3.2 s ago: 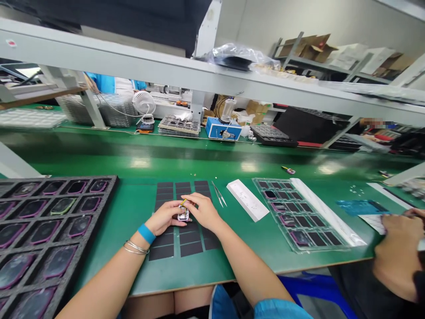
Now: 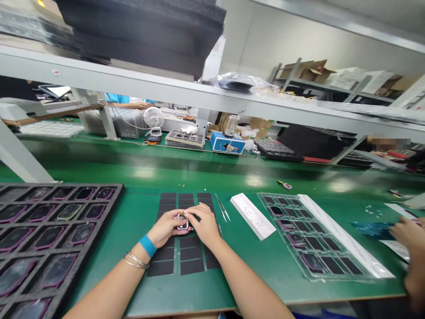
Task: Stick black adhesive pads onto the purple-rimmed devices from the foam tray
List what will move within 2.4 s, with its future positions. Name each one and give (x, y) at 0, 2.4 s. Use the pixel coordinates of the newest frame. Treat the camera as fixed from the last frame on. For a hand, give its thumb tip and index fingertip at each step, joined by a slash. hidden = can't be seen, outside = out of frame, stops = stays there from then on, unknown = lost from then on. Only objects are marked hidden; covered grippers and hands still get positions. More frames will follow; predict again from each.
left hand: (189, 220)/(190, 212) (197, 216)/(188, 197)
right hand: (186, 212)/(182, 212) (179, 227)/(176, 210)

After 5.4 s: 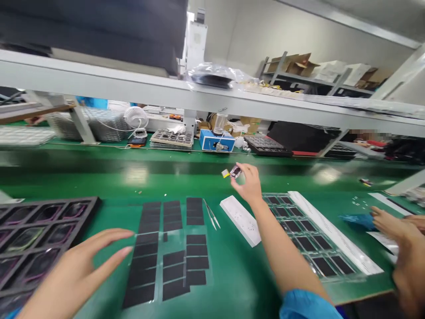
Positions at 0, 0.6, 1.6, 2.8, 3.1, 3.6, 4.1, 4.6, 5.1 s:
purple-rimmed device with yellow battery: (236, 172) (160, 233) (160, 233) (163, 232) (161, 233) (163, 247) (155, 231) (165, 246) (148, 224)
left hand: (128, 247)/(131, 231) (164, 246)/(166, 223) (163, 241)/(163, 221) (165, 245)/(164, 224) (163, 241)/(164, 223) (165, 251)/(169, 235) (155, 233)/(157, 219) (170, 241)/(173, 232) (152, 217)/(153, 213)
right hand: (234, 176)/(235, 163) (171, 245)/(166, 228) (194, 216)/(192, 219) (171, 234)/(166, 236) (170, 234)/(167, 237) (166, 239)/(161, 244) (172, 229)/(174, 221) (172, 234)/(166, 228) (170, 231)/(166, 234)

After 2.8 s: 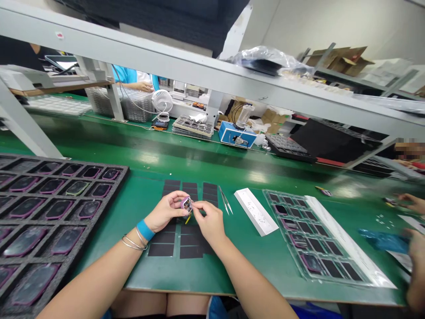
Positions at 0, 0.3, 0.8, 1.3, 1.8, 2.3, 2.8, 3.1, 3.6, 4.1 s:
purple-rimmed device with yellow battery: (187, 204) (186, 204) (188, 215) (181, 201) (187, 215) (174, 195) (178, 197) (178, 198) (186, 210) (185, 214)
left hand: (189, 214)/(188, 197) (188, 210)/(188, 197) (190, 218)/(192, 208) (181, 203)/(182, 193) (192, 213)/(194, 207) (176, 190)/(177, 188) (179, 192)/(180, 189) (180, 193)/(181, 189) (192, 204)/(191, 199) (194, 208)/(194, 205)
right hand: (194, 207)/(189, 208) (193, 206)/(190, 208) (191, 209)/(186, 212) (196, 203)/(196, 197) (194, 207)/(189, 201) (189, 206)/(185, 208) (185, 209)/(183, 209) (184, 206)/(183, 208) (193, 209)/(198, 210) (190, 214)/(191, 213)

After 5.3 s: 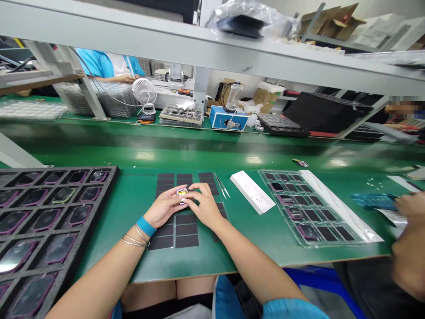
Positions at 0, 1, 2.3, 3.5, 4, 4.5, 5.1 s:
purple-rimmed device with yellow battery: (182, 195) (187, 203) (185, 203) (180, 199) (158, 218) (129, 226) outside
left hand: (184, 196)/(187, 186) (192, 206)/(196, 202) (192, 206)/(189, 202) (184, 198)/(187, 190) (156, 221)/(163, 200) (140, 226)/(121, 208) outside
right hand: (185, 199)/(182, 195) (185, 209)/(179, 196) (183, 210)/(179, 196) (183, 212)/(183, 186) (191, 194)/(190, 187) (192, 193)/(192, 191) (192, 193)/(194, 189)

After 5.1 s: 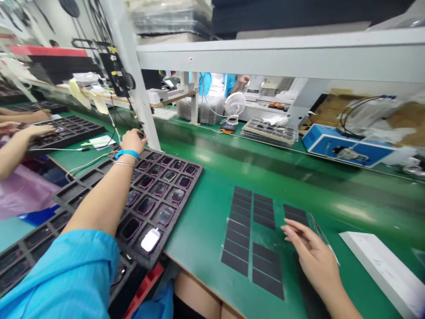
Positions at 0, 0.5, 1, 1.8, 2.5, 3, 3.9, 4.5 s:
purple-rimmed device with yellow battery: outside outside outside outside (271, 205) (254, 203) (256, 218) (258, 216)
right hand: (289, 229)/(285, 223) (291, 231)/(283, 227) (387, 224)/(380, 214) outside (291, 215)/(290, 204) (289, 227)/(291, 215) (279, 228)/(278, 229) (298, 228)/(293, 228)

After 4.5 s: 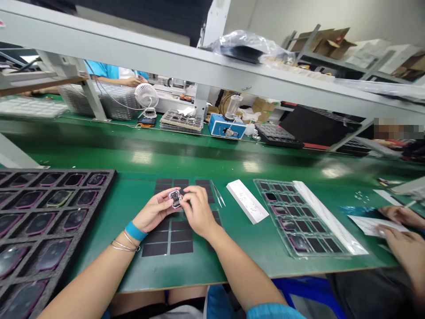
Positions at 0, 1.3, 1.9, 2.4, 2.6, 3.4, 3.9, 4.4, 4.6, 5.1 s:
purple-rimmed device with yellow battery: (177, 198) (177, 203) (179, 207) (174, 203) (174, 203) (178, 209) (178, 213) stops
left hand: (175, 200)/(179, 188) (178, 208)/(178, 194) (178, 207)/(182, 197) (174, 204)/(179, 194) (173, 204)/(177, 193) (184, 215)/(187, 199) (185, 209)/(187, 204) stops
right hand: (187, 198)/(185, 200) (185, 203)/(184, 203) (185, 201)/(183, 200) (178, 206)/(177, 194) (179, 206)/(177, 194) (184, 204)/(181, 198) (184, 199)/(181, 191) (193, 223)/(189, 223) (192, 222)/(189, 222) (197, 219)/(194, 221)

